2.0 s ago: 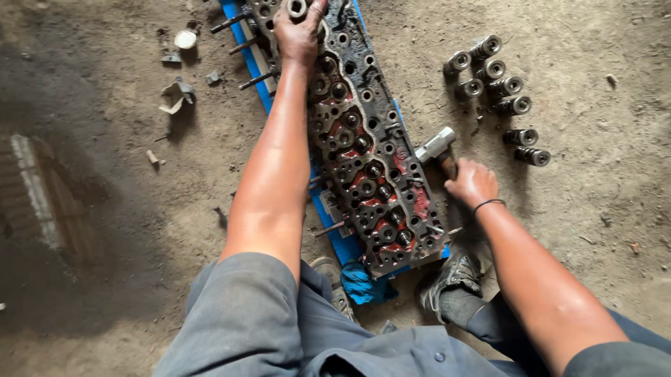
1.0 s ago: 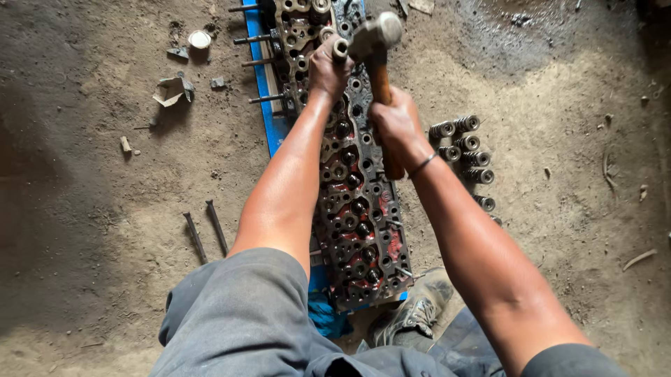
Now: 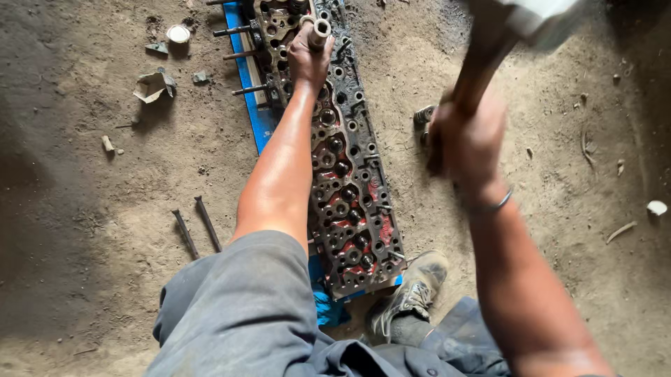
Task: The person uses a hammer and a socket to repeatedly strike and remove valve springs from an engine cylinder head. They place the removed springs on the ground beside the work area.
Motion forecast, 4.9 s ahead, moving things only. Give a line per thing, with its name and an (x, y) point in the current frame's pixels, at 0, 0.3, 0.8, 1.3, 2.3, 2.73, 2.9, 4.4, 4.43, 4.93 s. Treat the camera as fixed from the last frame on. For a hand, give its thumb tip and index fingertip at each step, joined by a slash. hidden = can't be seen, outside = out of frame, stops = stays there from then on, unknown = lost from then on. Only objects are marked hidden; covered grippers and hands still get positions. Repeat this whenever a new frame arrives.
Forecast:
small sledgehammer with wooden handle: (491, 52) (430, 195) (419, 209) (430, 200) stops
steel deep socket: (320, 31) (306, 30) (275, 37) (312, 38) (325, 30) (331, 27) hidden (408, 71) (399, 67) (327, 85)
coiled valve spring with retainer: hidden hidden (324, 63) (339, 48) (345, 49) (357, 46) (393, 49) (456, 138) stops
left hand: (330, 38)/(323, 38) (330, 34)/(323, 38) (305, 36)/(302, 38) (335, 58)/(325, 50) (337, 61)/(330, 56) (348, 51)/(343, 47) (382, 52)/(377, 50) (411, 91)/(407, 84) (404, 86)/(400, 79) (334, 91)/(317, 84)
right hand: (446, 110)/(444, 113) (433, 215)/(438, 211) (423, 220)/(434, 214) (350, 39)/(345, 42) (350, 37)/(346, 46) (368, 32)/(363, 43) (407, 39)/(400, 44) (467, 145)/(459, 149) (467, 146)/(460, 149) (367, 52)/(371, 49)

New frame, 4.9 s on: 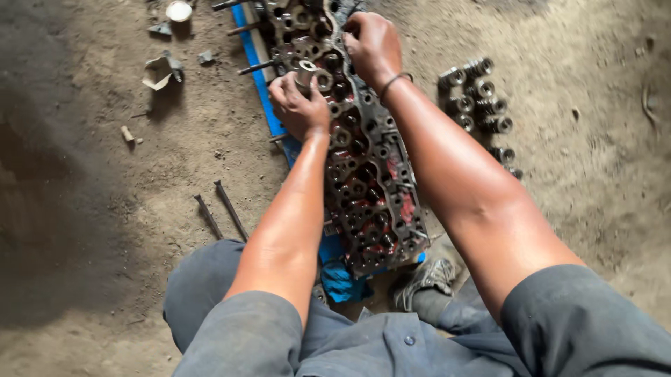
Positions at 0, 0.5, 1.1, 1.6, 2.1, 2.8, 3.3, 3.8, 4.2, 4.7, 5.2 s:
small sledgehammer with wooden handle: (427, 200) (427, 200) (427, 200) (427, 200) (460, 175) (468, 54) (462, 75) (456, 96) (451, 112) (452, 101) (415, 98)
steel deep socket: (305, 75) (305, 77) (298, 74) (312, 71) (294, 36) (301, 53) (304, 44) (307, 34) (309, 25) (337, 24) (315, 5)
left hand: (315, 80)/(294, 75) (312, 85)/(292, 78) (309, 79)/(291, 78) (324, 79)/(308, 78) (312, 25)/(309, 31) (319, 62)/(312, 54) (271, 110)/(266, 110) (294, 133)/(288, 131) (335, 20)/(317, 8) (360, 15)/(352, 3) outside/(337, 2)
right hand: (345, 32)/(350, 26) (328, 33)/(330, 26) (501, 105)/(500, 108) (478, 157)/(481, 152) (454, 180)/(467, 171) (456, 50)/(453, 51) (396, 49)/(395, 49) (379, 75)/(379, 76) (439, 111)/(434, 105) (424, 100)/(420, 101) (400, 108)/(402, 107)

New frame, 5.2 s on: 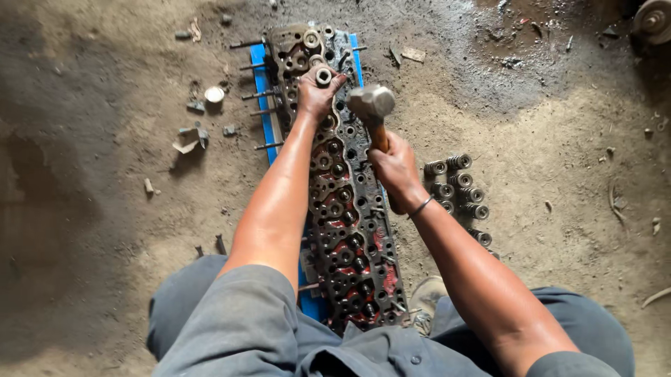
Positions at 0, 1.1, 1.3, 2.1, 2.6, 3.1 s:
small sledgehammer with wooden handle: (377, 128) (401, 42) (426, 51) (384, 121) (529, 91) (390, 100)
steel deep socket: (323, 78) (329, 78) (332, 67) (329, 73) (331, 75) (320, 87)
left hand: (346, 77)/(339, 79) (347, 72)/(338, 74) (346, 71)/(337, 70) (351, 71)/(340, 78) (349, 73)/(335, 81) (349, 90)/(339, 87)
right hand: (375, 153)/(377, 153) (390, 58)/(391, 65) (418, 99)/(408, 102) (383, 152)/(386, 150) (432, 49)/(432, 53) (397, 131)/(391, 128)

